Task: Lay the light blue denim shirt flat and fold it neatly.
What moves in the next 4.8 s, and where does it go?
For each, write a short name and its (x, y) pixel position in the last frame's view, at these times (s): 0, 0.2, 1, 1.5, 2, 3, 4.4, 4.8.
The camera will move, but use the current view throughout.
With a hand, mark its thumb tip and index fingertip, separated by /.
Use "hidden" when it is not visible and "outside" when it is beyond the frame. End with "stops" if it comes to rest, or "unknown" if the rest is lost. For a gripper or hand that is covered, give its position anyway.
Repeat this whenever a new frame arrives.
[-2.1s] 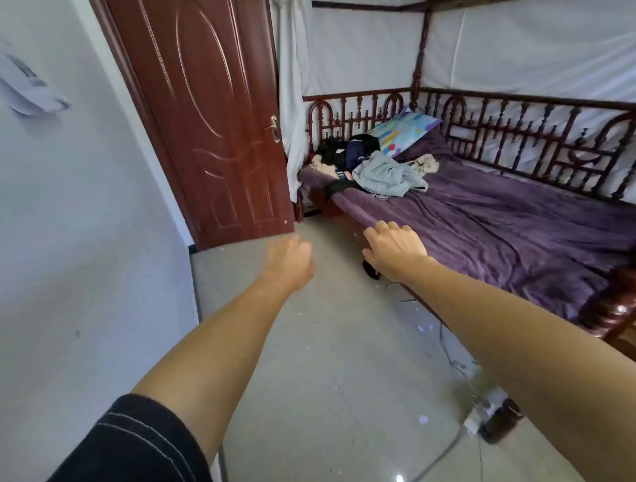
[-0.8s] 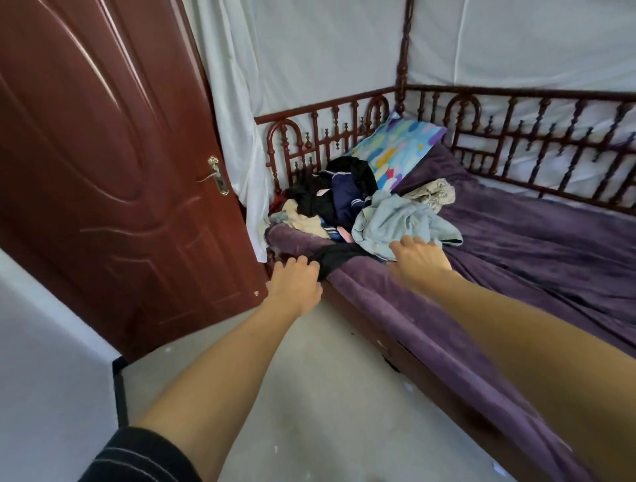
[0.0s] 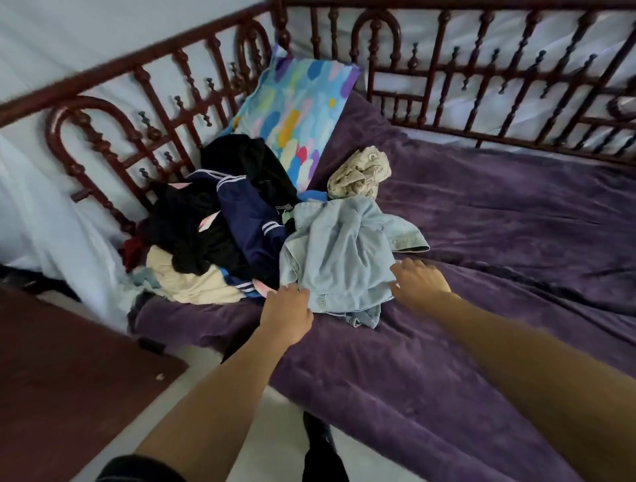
light blue denim shirt: (343, 250) (343, 250) (359, 239) (532, 279) outside (622, 390) outside outside
left hand: (309, 305)/(304, 298) (317, 285)/(317, 276) (339, 240)/(329, 236) (536, 218)/(490, 242) (585, 378)/(565, 375) (624, 349)/(604, 333) (550, 351)/(536, 351) outside
right hand: (394, 284)/(396, 272) (390, 282)/(389, 267) (407, 245)/(408, 246) outside outside outside outside outside

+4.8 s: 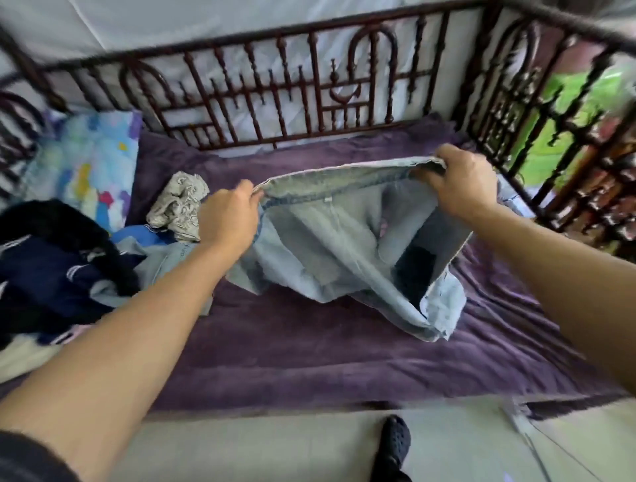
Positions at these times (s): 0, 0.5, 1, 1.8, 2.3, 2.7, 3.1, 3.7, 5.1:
light blue denim shirt: (348, 244) (319, 256) (348, 289) (363, 288) (368, 300) (347, 301) (329, 303) (314, 316) (333, 306)
left hand: (258, 188)/(243, 198) outside (280, 190)/(266, 193) (354, 237)/(360, 231) (387, 239)/(388, 241) (379, 233)/(370, 249) (313, 239)/(310, 238) (295, 254)/(288, 255) (257, 368)/(260, 354)
right hand: (411, 169)/(433, 168) outside (420, 177)/(432, 178) (397, 273)/(398, 270) (453, 319)/(450, 318) (368, 309)/(360, 303) (323, 356)/(324, 355) (345, 259)/(356, 265) (314, 399)/(308, 377)

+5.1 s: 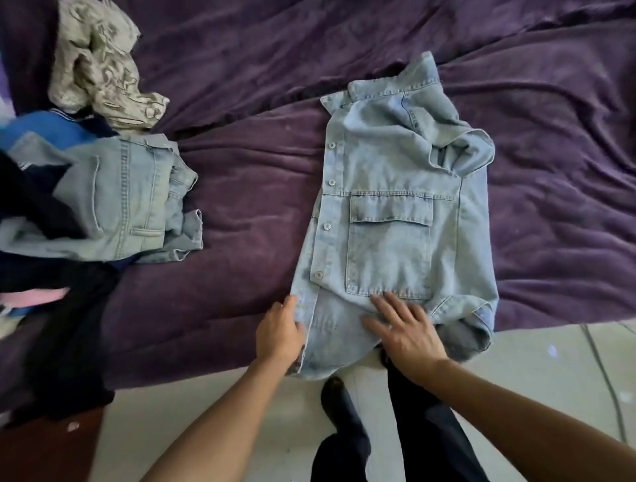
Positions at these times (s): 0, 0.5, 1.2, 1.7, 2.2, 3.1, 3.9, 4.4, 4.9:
light blue denim shirt: (397, 219) (391, 237) (377, 236) (397, 260) (392, 260) (395, 264) (350, 239) (352, 241) (370, 192)
left hand: (298, 320)/(295, 297) (281, 294)/(281, 285) (262, 299)/(251, 302) (262, 331)/(263, 317) (274, 366)/(289, 329) (293, 358)/(306, 325) (321, 367)/(324, 318) (284, 362)/(312, 330) (320, 229)/(321, 238)
right hand: (387, 353)/(372, 324) (412, 299)/(398, 302) (412, 362)/(444, 310) (531, 413)/(523, 375) (408, 385)/(420, 322) (503, 353)/(513, 366) (351, 315)/(357, 286) (365, 376)/(352, 349) (379, 312)/(378, 258)

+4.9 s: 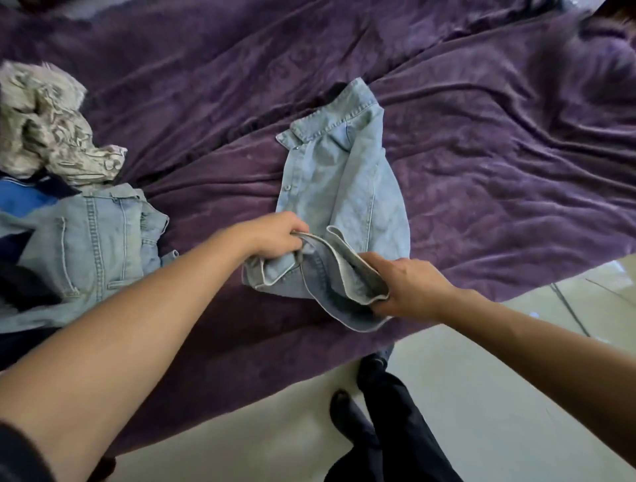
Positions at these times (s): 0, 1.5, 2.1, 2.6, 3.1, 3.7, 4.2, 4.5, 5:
light blue denim shirt: (336, 204) (342, 195) (338, 216) (355, 171) (354, 190) (359, 202) (454, 139) (615, 86) outside
left hand: (298, 246)/(300, 254) (315, 271)/(316, 228) (286, 268)/(289, 269) (320, 117)/(312, 111) (329, 188)/(316, 170) (332, 169)/(331, 156) (420, 86)/(437, 86) (607, 9)/(626, 8) outside
right hand: (367, 311)/(356, 262) (363, 247)/(366, 205) (382, 278)/(364, 270) (398, 137)/(394, 133) (362, 184)/(360, 167) (369, 170)/(378, 156) (493, 120)/(504, 114) outside outside

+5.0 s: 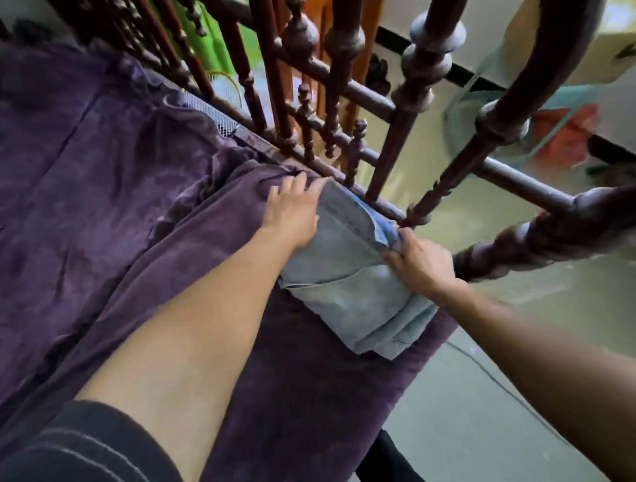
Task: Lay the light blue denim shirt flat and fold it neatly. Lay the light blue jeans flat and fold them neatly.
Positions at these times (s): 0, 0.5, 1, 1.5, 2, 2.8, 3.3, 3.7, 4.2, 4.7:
light blue denim shirt: (353, 273) (352, 268) (340, 265) stops
left hand: (316, 217)/(321, 182) (319, 269)/(311, 241) (220, 410)/(220, 399) outside outside outside outside outside outside outside
right hand: (385, 248)/(400, 239) (362, 299)/(361, 263) (301, 365)/(305, 354) outside outside outside outside outside outside outside/(177, 461)

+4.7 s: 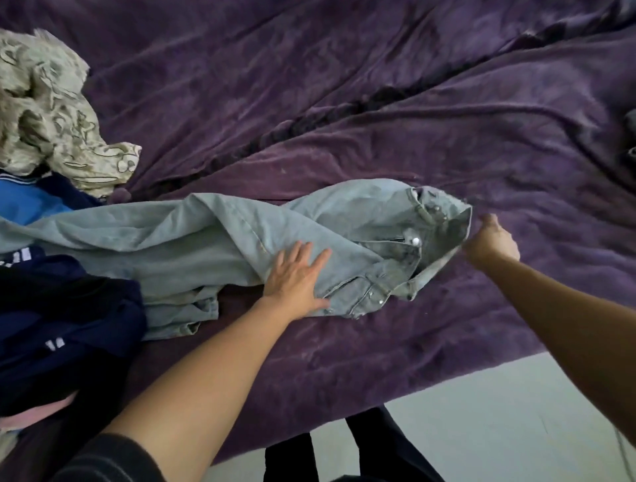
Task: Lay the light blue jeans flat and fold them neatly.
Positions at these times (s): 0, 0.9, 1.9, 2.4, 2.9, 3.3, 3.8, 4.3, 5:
light blue jeans: (268, 248) (278, 283) (417, 219) (425, 211) (419, 186) (398, 210) (372, 204) (327, 225) (310, 237)
left hand: (330, 299)/(326, 244) (288, 375)/(292, 357) (594, 255)/(543, 248) (357, 142)/(349, 128) (356, 101)/(350, 107) (362, 161)/(346, 140) (229, 289)/(221, 256) (135, 267)/(139, 250) (165, 238)/(141, 208)
right hand: (467, 240)/(479, 226) (467, 256)/(470, 244) (562, 127)/(565, 110) (519, 90)/(535, 99) (533, 73)/(546, 78) (472, 131)/(477, 102) (361, 233)/(354, 221) (275, 305)/(268, 300) (249, 246)/(244, 211)

